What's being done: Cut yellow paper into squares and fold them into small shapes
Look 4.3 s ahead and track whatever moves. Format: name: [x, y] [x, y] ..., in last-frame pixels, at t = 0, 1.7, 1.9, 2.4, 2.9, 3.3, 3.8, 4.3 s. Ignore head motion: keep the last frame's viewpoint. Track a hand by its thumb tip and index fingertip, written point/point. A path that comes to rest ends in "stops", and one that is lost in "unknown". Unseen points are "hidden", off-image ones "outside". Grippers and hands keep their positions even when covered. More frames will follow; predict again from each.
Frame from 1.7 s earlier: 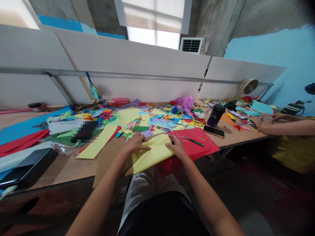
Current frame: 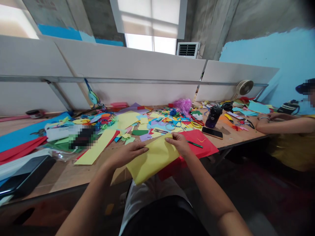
yellow paper sheet: [154, 158] [147, 149] [147, 152] stops
right hand: [165, 139]/[168, 140] [159, 134]/[164, 138] [159, 139]/[161, 141] [158, 140]/[161, 141] [161, 139]/[162, 138] [151, 171]/[149, 156] [163, 173]/[159, 159] [154, 176]/[153, 161]

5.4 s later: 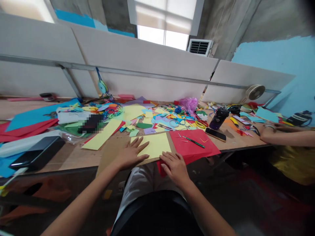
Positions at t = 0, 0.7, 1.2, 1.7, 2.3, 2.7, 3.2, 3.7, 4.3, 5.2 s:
left hand: [147, 155]/[147, 141] [142, 144]/[143, 134] [142, 144]/[143, 135] [140, 143]/[143, 130] [138, 142]/[140, 141] [139, 151]/[142, 146] [141, 153]/[144, 151] [146, 159]/[148, 148] [145, 159]/[150, 149] [148, 157]/[151, 149]
right hand: [162, 163]/[159, 156] [165, 136]/[165, 132] [166, 136]/[165, 134] [165, 137]/[165, 136] [169, 138]/[168, 135] [174, 144]/[167, 143] [173, 144]/[169, 145] [175, 147]/[169, 146] [175, 152]/[170, 152] [171, 154]/[170, 153]

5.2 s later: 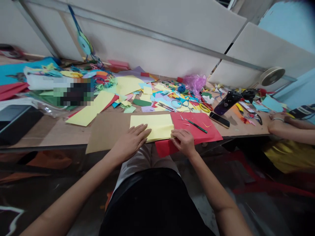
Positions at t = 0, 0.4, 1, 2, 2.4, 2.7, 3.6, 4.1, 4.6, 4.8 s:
right hand: [172, 137]/[171, 136] [172, 135]/[170, 135] [172, 135]/[170, 136] [170, 136]/[168, 131] [170, 135]/[168, 130] [170, 135]/[168, 130] [147, 142]/[148, 127] [159, 134]/[159, 124] stops

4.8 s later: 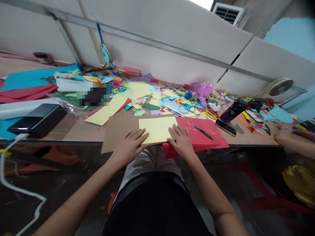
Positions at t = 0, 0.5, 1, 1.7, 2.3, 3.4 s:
left hand: [147, 144]/[149, 134] [145, 143]/[147, 133] [145, 144]/[147, 136] [144, 147]/[148, 138] [154, 150]/[152, 137] [153, 151]/[153, 136]
right hand: [168, 138]/[168, 129] [156, 141]/[154, 139] [157, 141]/[154, 142] [158, 142]/[154, 141] [158, 141]/[154, 142] [154, 140]/[153, 130]

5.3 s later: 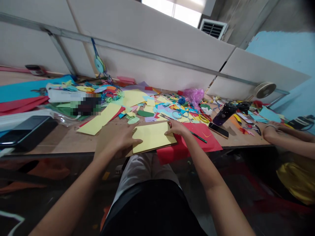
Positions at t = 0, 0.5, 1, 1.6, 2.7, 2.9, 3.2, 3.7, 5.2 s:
yellow paper sheet: [154, 137] [153, 136] [154, 130] [152, 137] [153, 135] [152, 135] stops
right hand: [166, 135]/[165, 127] [169, 133]/[167, 126] [173, 127]/[173, 128] [170, 138]/[169, 138] [168, 133]/[174, 138] stops

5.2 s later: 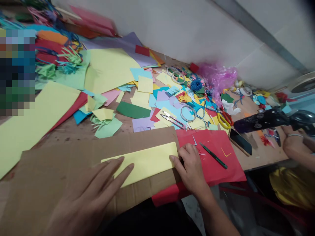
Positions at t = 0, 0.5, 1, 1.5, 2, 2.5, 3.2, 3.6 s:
left hand: [101, 192]/[130, 167] [127, 196]/[144, 174] [136, 207]/[146, 174] [136, 207]/[147, 175] [133, 205]/[143, 178] [133, 207]/[145, 175] [93, 230]/[110, 191] outside/[119, 216]
right hand: [173, 154]/[179, 162] [173, 154]/[179, 162] [174, 153]/[181, 162] [186, 164]/[186, 152] [146, 210]/[142, 182] [171, 187]/[168, 168] [175, 182]/[171, 166] [176, 180]/[173, 164]

